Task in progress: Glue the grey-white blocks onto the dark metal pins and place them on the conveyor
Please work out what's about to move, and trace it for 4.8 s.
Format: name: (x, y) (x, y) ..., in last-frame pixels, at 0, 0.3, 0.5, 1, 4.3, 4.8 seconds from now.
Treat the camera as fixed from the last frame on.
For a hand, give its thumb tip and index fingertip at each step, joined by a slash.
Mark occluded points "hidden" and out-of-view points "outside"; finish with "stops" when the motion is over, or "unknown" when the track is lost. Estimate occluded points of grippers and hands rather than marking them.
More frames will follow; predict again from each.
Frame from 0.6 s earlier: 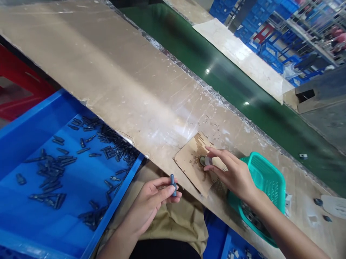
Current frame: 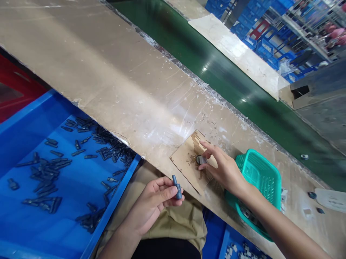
grey-white block: (203, 160) (208, 160) (237, 182) hidden (329, 153) (329, 153)
dark metal pin: (177, 187) (182, 184) (190, 182) (208, 198) (333, 153) (333, 153)
grey-white block: hidden hidden hidden hidden (256, 173) (219, 163)
left hand: (179, 187)/(178, 189) (188, 187)/(185, 185) (192, 188)/(195, 188) (204, 213)/(213, 208) unknown
right hand: (202, 162)/(199, 142) (205, 163)/(208, 141) (227, 184)/(235, 151) (240, 216)/(254, 177) (255, 174)/(255, 171) (222, 169)/(221, 158)

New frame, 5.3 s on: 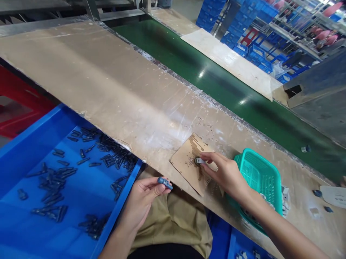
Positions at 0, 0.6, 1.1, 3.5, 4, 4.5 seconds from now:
grey-white block: (200, 160) (220, 185) (224, 202) (302, 141) stops
dark metal pin: (165, 183) (189, 186) (200, 194) (300, 144) stops
grey-white block: hidden hidden hidden (278, 177) (217, 165) (205, 163)
dark metal pin: hidden hidden hidden hidden (127, 194) (152, 201)
left hand: (167, 184)/(166, 181) (189, 192)/(190, 191) (195, 205)/(206, 202) unknown
right hand: (204, 163)/(199, 158) (220, 183)/(214, 172) (219, 205)/(220, 189) (263, 175)/(254, 168) (211, 165)/(206, 159) (206, 165)/(203, 160)

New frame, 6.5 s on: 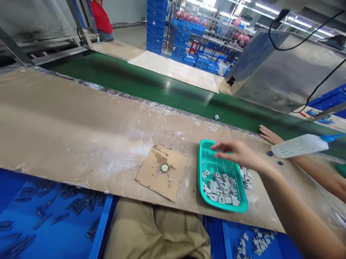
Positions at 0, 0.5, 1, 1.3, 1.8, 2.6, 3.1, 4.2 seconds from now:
grey-white block: hidden (212, 166) (204, 163) (193, 165) (158, 173) (152, 199) (148, 210) (239, 108)
dark metal pin: hidden hidden (70, 246) (98, 241) (150, 208) (170, 189) (182, 189) (238, 110)
right hand: (214, 152)/(211, 149) (213, 168)/(208, 163) (204, 163)/(200, 159) (196, 162)/(189, 154) (164, 172)/(165, 163) (161, 196)/(166, 179) (155, 214)/(166, 194) (267, 145)/(265, 144)

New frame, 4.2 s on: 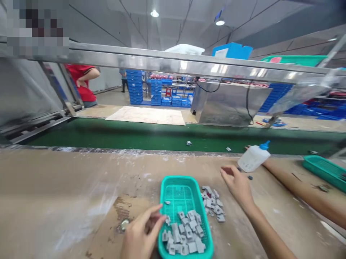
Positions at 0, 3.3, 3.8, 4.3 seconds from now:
white glue bottle with blue nozzle: (253, 158) (72, 238) (85, 233) (114, 161)

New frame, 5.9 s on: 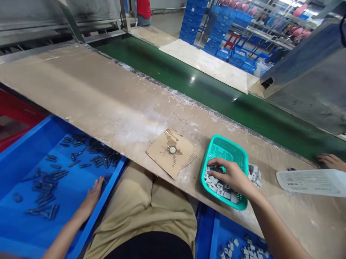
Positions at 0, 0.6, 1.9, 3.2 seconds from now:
dark metal pin: hidden hidden (107, 173) (174, 166)
right hand: (209, 171)/(207, 167) (209, 172)/(211, 172) (175, 149)/(173, 146) (173, 156)/(176, 155)

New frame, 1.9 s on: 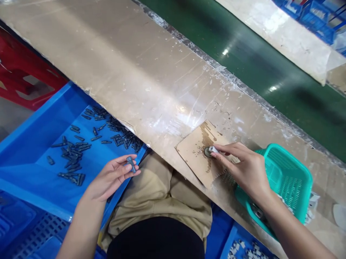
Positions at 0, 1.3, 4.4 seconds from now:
grey-white block: (213, 150) (234, 175) (337, 131)
dark metal pin: (131, 164) (202, 166) (335, 134)
left hand: (134, 166)/(135, 156) (210, 173)/(204, 170) (123, 166)/(120, 167)
right hand: (216, 153)/(213, 147) (232, 176)/(230, 170) (306, 178)/(289, 171)

